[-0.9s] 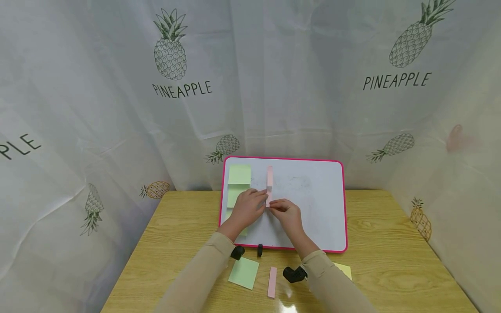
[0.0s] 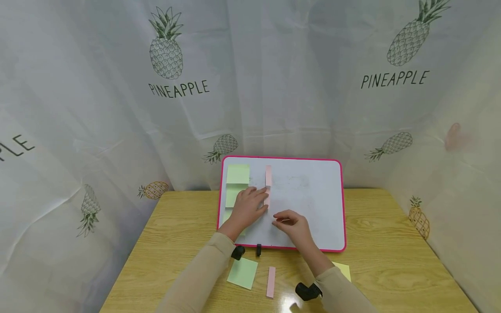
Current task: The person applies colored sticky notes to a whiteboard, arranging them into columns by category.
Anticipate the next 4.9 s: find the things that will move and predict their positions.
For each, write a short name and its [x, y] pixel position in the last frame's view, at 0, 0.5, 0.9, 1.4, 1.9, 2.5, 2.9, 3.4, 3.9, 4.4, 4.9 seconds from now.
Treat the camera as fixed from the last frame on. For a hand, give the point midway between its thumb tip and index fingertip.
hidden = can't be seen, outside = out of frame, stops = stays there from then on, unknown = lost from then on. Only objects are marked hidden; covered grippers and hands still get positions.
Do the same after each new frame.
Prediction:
left hand: [269, 203] [270, 203] [273, 204] [273, 217] [271, 236] [266, 259] [265, 275] [267, 284] [269, 289] stops
right hand: [275, 222] [281, 230] [283, 232] [282, 238] [278, 250] [274, 273] [272, 288] [271, 291] [271, 287] [272, 281] [273, 281]

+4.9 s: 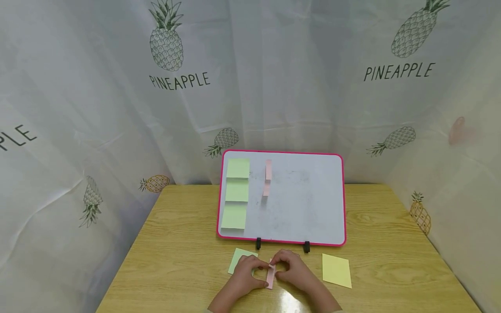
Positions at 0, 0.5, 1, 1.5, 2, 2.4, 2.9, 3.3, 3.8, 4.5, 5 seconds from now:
narrow pink sticky note: [272, 269] [273, 258] [274, 256] [274, 252] [276, 250] [276, 248] [283, 232] [280, 222] [270, 211] [266, 208] [266, 209]
left hand: [271, 281] [272, 281] [273, 281] [272, 281] [273, 281] [273, 281] [273, 280] [270, 267] [258, 225] [262, 209] [266, 211]
right hand: [273, 274] [274, 265] [277, 254] [278, 250] [280, 245] [282, 241] [287, 227] [284, 219] [277, 217] [270, 218] [268, 218]

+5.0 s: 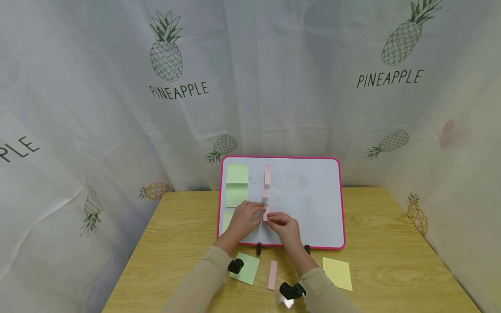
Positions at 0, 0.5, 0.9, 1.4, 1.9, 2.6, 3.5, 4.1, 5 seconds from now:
yellow sticky note pad: [337, 274] [337, 274] [337, 274] [337, 274] [337, 274] [337, 274] [337, 274] [333, 271] [306, 272]
left hand: [266, 216] [266, 214] [268, 216] [270, 218] [274, 220] [285, 226] [306, 249] [299, 274] [296, 284]
right hand: [268, 222] [268, 223] [272, 226] [290, 231] [302, 236] [313, 241] [336, 262] [333, 272] [308, 282]

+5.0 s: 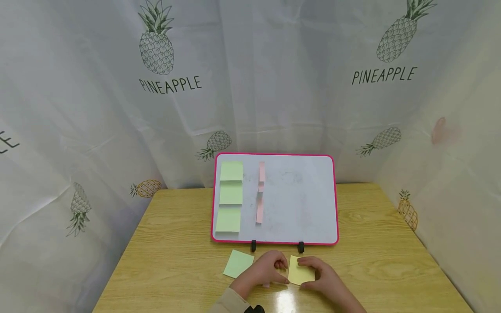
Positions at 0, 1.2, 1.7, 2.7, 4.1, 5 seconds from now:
yellow sticky note pad: [301, 271] [293, 270] [293, 272] [293, 279] [294, 274] [294, 271]
square yellow sticky note: hidden hidden [294, 270] [291, 268] [297, 257] [298, 252]
left hand: [290, 281] [288, 284] [289, 280] [291, 276] [288, 269] [289, 270]
right hand: [302, 279] [298, 279] [297, 282] [302, 274] [314, 260] [314, 252]

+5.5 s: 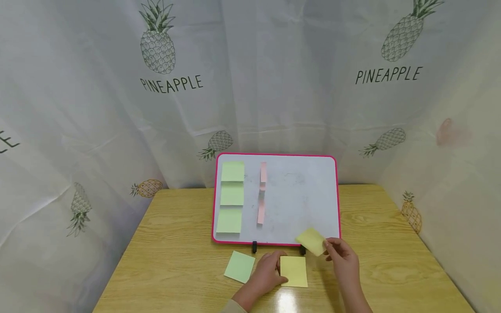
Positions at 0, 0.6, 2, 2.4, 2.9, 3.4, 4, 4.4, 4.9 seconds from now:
square yellow sticky note: [312, 242] [313, 225] [295, 173] stops
left hand: [290, 273] [292, 276] [285, 185] [287, 180] stops
right hand: [329, 244] [330, 227] [304, 183] [301, 180] [299, 181] [297, 183] stops

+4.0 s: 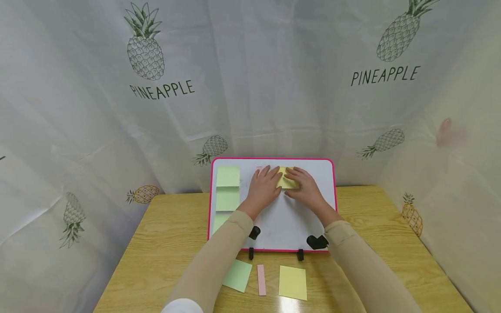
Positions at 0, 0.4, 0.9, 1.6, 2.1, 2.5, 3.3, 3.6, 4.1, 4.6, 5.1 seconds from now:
right hand: [288, 185] [286, 186] [290, 186] [295, 185] [294, 189] [292, 195] [294, 214] [296, 224] [297, 240] [295, 263] [293, 285]

